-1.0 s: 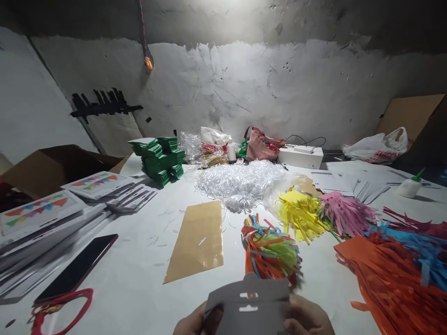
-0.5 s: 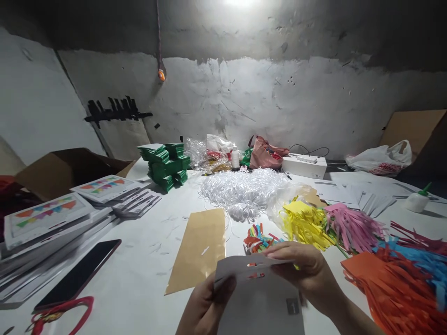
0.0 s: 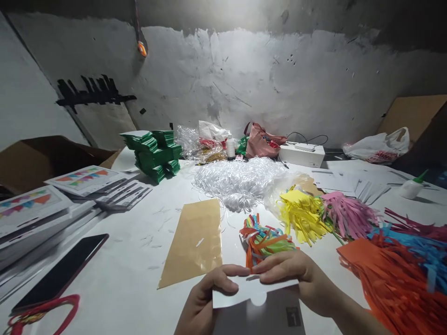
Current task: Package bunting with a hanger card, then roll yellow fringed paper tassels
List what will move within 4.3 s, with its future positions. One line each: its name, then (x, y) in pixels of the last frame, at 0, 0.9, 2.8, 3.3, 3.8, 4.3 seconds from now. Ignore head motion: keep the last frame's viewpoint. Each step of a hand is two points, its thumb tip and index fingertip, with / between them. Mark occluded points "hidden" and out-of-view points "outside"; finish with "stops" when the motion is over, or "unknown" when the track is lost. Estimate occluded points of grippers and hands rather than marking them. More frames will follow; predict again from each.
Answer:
white cardboard package with hanger slot: (257, 309) (261, 328) (265, 318) (265, 314) (266, 324) (267, 328)
right hand: (271, 291)/(262, 285) (266, 304)/(264, 293) (311, 295)/(283, 292) (301, 281)/(298, 305) (303, 297)/(289, 292) (303, 296)/(289, 292)

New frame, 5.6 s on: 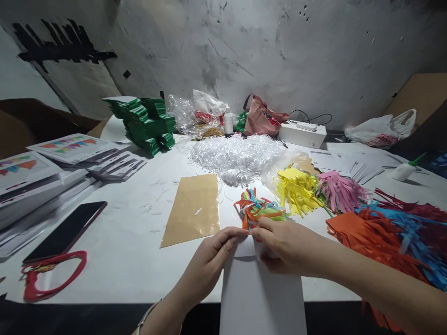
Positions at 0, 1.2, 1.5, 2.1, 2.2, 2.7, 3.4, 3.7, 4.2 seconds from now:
white cardboard package with hanger slot: (263, 288) (260, 288) (260, 288) (259, 288) (260, 288) (260, 290) (254, 274) (196, 270) hidden
left hand: (239, 237)/(249, 238) (239, 233)/(247, 235) (239, 234)/(248, 236) (237, 237)/(247, 237) (238, 237)/(247, 236) (243, 241)/(250, 238) (228, 234)/(229, 247) (177, 222)/(181, 236) unknown
right hand: (267, 253)/(257, 244) (264, 249)/(249, 240) (264, 252)/(253, 243) (262, 256)/(267, 248) (263, 256)/(266, 248) (262, 264)/(271, 248) (262, 243)/(272, 255) (223, 232)/(234, 247) (218, 238)/(210, 232)

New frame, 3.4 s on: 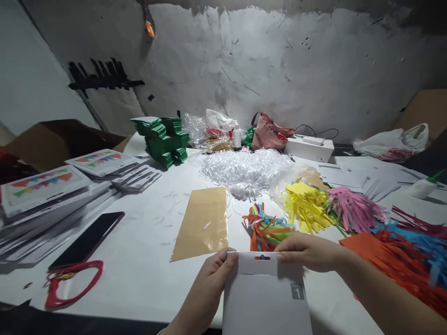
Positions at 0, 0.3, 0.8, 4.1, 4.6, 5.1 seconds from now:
white cardboard package with hanger slot: (265, 296) (209, 287) hidden (154, 300) (152, 302) (155, 293)
glossy tan sticker sheet: (203, 221) (203, 221) (203, 221) (188, 251) (191, 247) (195, 243)
left hand: (240, 251)/(240, 264) (193, 236)/(195, 250) unknown
right hand: (273, 262)/(283, 276) (235, 249)/(245, 265) (227, 254)/(219, 246) (202, 276)/(196, 262) (197, 277)/(193, 275) (203, 296)/(201, 285)

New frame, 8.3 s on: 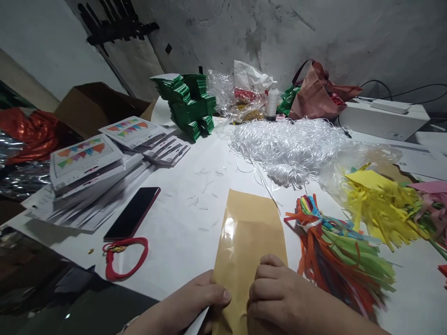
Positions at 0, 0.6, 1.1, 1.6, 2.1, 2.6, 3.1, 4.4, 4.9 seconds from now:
white cardboard package with hanger slot: (197, 323) (194, 324) (187, 321) outside outside outside outside outside outside
glossy tan sticker sheet: (249, 261) (248, 264) (248, 236) stops
small clear round sticker: hidden hidden (285, 274) outside outside outside outside hidden hidden
left hand: (231, 298)/(235, 298) (229, 294)/(231, 299) (213, 265)/(208, 283) outside outside outside outside outside outside
right hand: (248, 309)/(248, 319) (271, 312)/(272, 323) (300, 282)/(291, 278) outside outside outside outside outside outside

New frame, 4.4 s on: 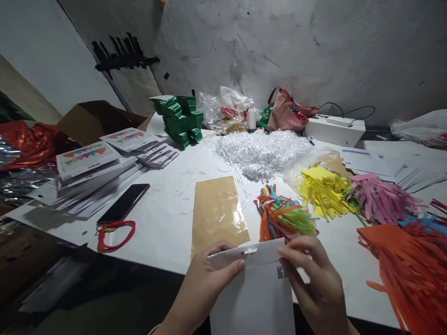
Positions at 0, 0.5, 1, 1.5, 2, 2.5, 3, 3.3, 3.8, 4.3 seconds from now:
white cardboard package with hanger slot: (250, 293) (246, 287) (247, 282) (247, 280) (248, 282) stops
right hand: (286, 261)/(275, 252) (276, 286)/(263, 276) (267, 284)/(260, 285) (263, 283)/(254, 272) (266, 282)/(254, 267) (266, 268)/(267, 272) stops

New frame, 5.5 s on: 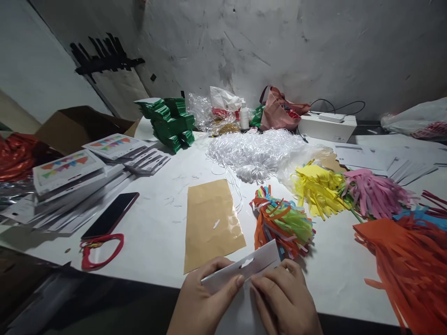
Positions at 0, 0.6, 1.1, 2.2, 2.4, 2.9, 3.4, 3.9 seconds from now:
right hand: (260, 284)/(251, 285) (268, 281)/(261, 294) (262, 283)/(259, 294) (261, 280)/(260, 292) (260, 282)/(260, 293) (259, 282)/(258, 291) (262, 283)/(260, 293) (261, 283)/(252, 288)

